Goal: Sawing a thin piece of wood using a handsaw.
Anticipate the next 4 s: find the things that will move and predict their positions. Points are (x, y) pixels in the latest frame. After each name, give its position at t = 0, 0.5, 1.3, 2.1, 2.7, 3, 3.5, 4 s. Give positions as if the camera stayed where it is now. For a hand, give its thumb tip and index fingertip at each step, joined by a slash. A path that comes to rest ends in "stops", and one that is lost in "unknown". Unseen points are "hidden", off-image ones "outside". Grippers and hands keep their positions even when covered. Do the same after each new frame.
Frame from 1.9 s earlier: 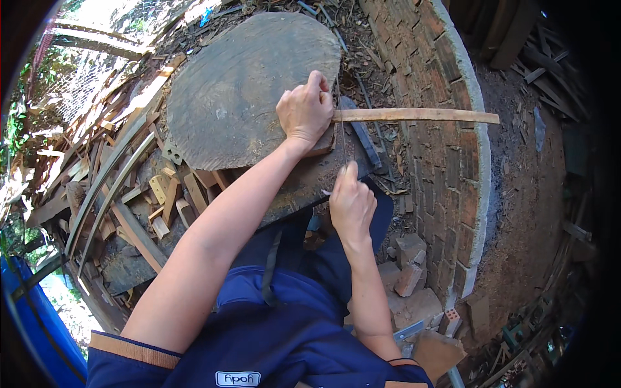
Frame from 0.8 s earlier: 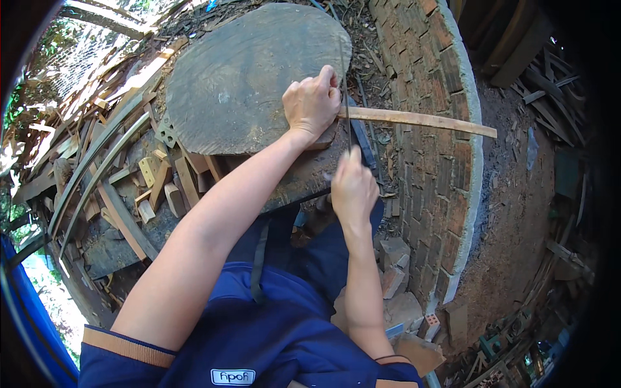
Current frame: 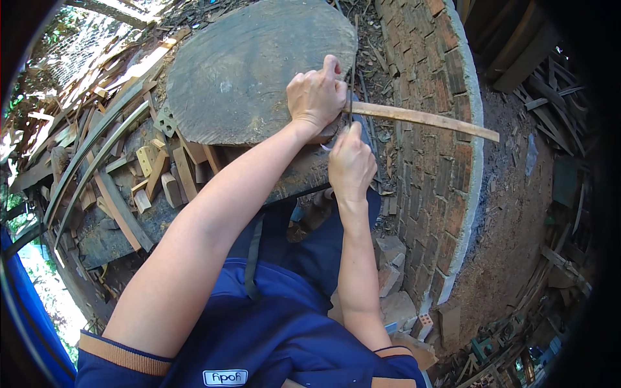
thin-bladed handsaw: (352, 85) (347, 121) (350, 121) (351, 92) (348, 127) (346, 109) (348, 109) (350, 91)
right hand: (346, 132)/(352, 133) (342, 166)/(346, 169) (344, 165)/(348, 168) (345, 138)/(349, 145) (341, 163)/(345, 170) (340, 152)/(346, 156) (341, 156)/(346, 161) (342, 135)/(346, 141)

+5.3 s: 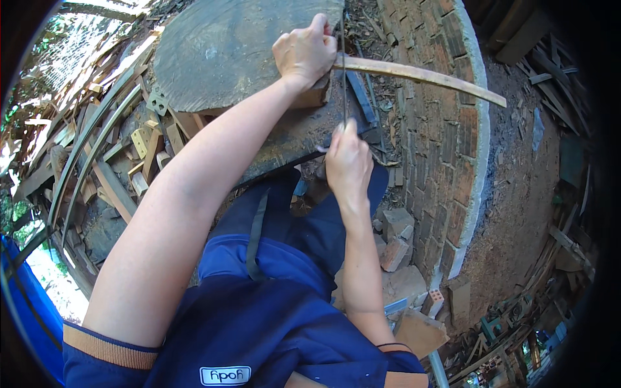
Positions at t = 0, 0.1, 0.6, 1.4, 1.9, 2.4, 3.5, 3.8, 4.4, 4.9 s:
thin-bladed handsaw: (344, 80) (344, 53) (343, 59) (343, 73) (341, 84) (340, 81) (341, 58) (341, 62) (343, 44) (339, 87)
thin wooden strip: (420, 74) (421, 73) (417, 75) (420, 69) (418, 71) (415, 65) (418, 94) (415, 72) (419, 72) (416, 78)
right hand: (337, 128)/(341, 135) (339, 95)/(344, 101) (335, 107)/(340, 114) (339, 121)/(344, 126) (339, 127)/(345, 132) (341, 127)/(348, 132) (338, 108)/(345, 108) (340, 111)/(346, 113) (343, 94)/(345, 95) (338, 131)/(343, 127)

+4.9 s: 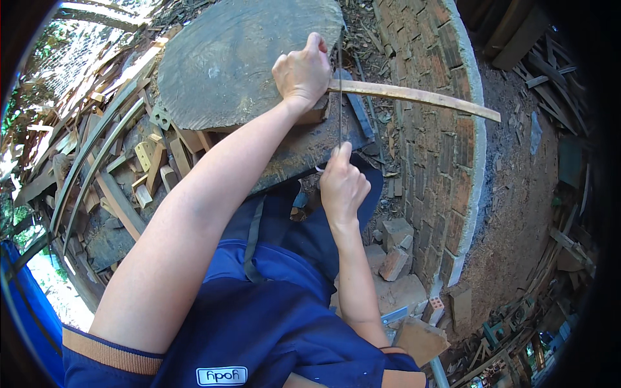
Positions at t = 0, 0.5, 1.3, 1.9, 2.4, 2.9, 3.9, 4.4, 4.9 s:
thin-bladed handsaw: (341, 105) (345, 66) (342, 80) (347, 68) (343, 105) (343, 82) (342, 103) (345, 68) (343, 82)
right hand: (339, 148)/(344, 144) (342, 119)/(348, 116) (340, 130)/(345, 132) (340, 113)/(349, 111) (336, 153)/(342, 152) (338, 132)/(344, 133) (339, 151)/(345, 151) (339, 118)/(346, 119) (335, 124)/(344, 123)

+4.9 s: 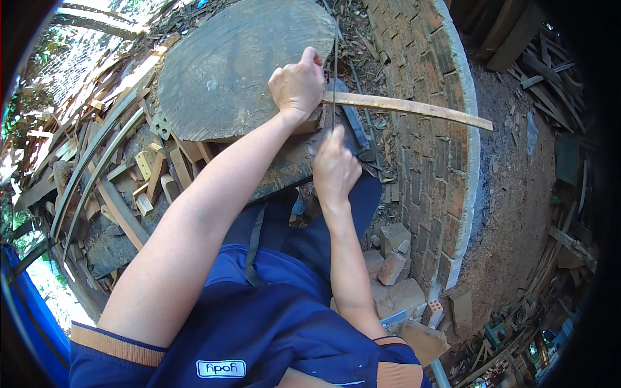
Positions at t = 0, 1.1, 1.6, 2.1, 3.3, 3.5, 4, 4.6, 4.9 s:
thin-bladed handsaw: (334, 93) (331, 92) (332, 123) (333, 98) (335, 81) (330, 113) (332, 90) (330, 116) (330, 110)
right hand: (327, 134)/(336, 133) (329, 138)/(333, 139) (324, 170)/(331, 169) (332, 147)/(335, 148) (332, 128)/(337, 127) (330, 148)/(335, 147) (331, 141)/(335, 140) (327, 157)/(333, 155) (329, 158)/(335, 154)

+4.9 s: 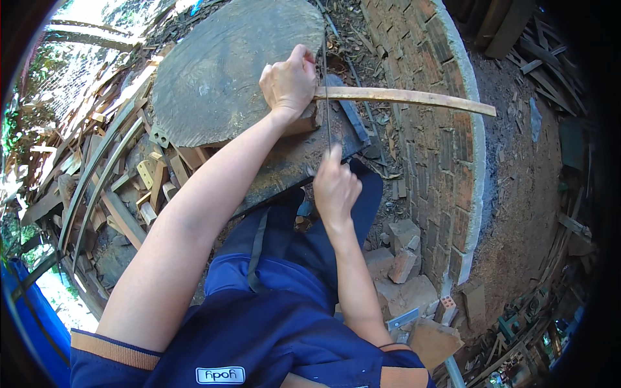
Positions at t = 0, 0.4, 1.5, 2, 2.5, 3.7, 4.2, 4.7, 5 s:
thin-bladed handsaw: (327, 107) (327, 104) (329, 109) (328, 96) (330, 72) (330, 67) (328, 102) (332, 103) (330, 112)
right hand: (329, 156)/(335, 152) (328, 149)/(332, 147) (327, 151)/(334, 150) (330, 145)/(336, 143) (330, 126)/(335, 125) (328, 117)/(335, 116) (326, 148)/(333, 147) (330, 146)/(336, 144) (329, 151)/(336, 149)

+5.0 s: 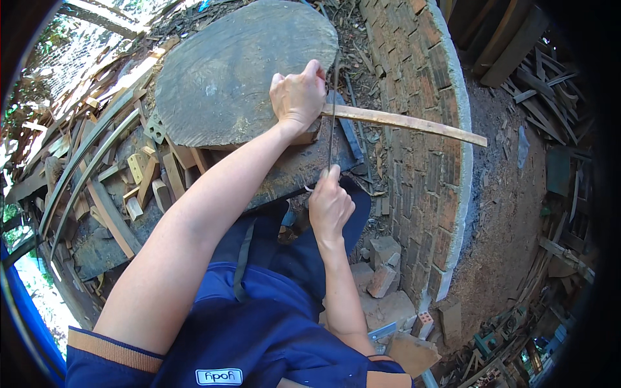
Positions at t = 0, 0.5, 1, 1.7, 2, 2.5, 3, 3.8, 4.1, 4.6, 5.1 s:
thin-bladed handsaw: (332, 128) (336, 112) (336, 103) (333, 110) (333, 121) (336, 96) (333, 96) (331, 116) (330, 114) (332, 122) (332, 123)
thin wooden strip: (405, 121) (406, 122) (404, 102) (405, 120) (405, 118) (407, 120) (406, 120) (403, 114) (404, 118) (403, 118) (404, 113)
left hand: (316, 74)/(319, 76) (319, 74)/(320, 76) (317, 70)/(318, 72) (318, 75)/(320, 78) (316, 77)/(318, 78) (318, 76)/(320, 79) (317, 77)/(317, 78) (323, 78)/(314, 86) (322, 77)/(312, 91) (321, 82)/(315, 94) (322, 82)/(314, 96)
right hand: (327, 166)/(333, 165) (329, 153)/(338, 150) (332, 153)/(341, 152) (331, 154)/(336, 155) (329, 160)/(335, 159) (330, 141)/(336, 141) (327, 141)/(335, 141) (327, 159)/(335, 157) (324, 160)/(333, 158) (326, 168)/(334, 165) (328, 165)/(336, 165)

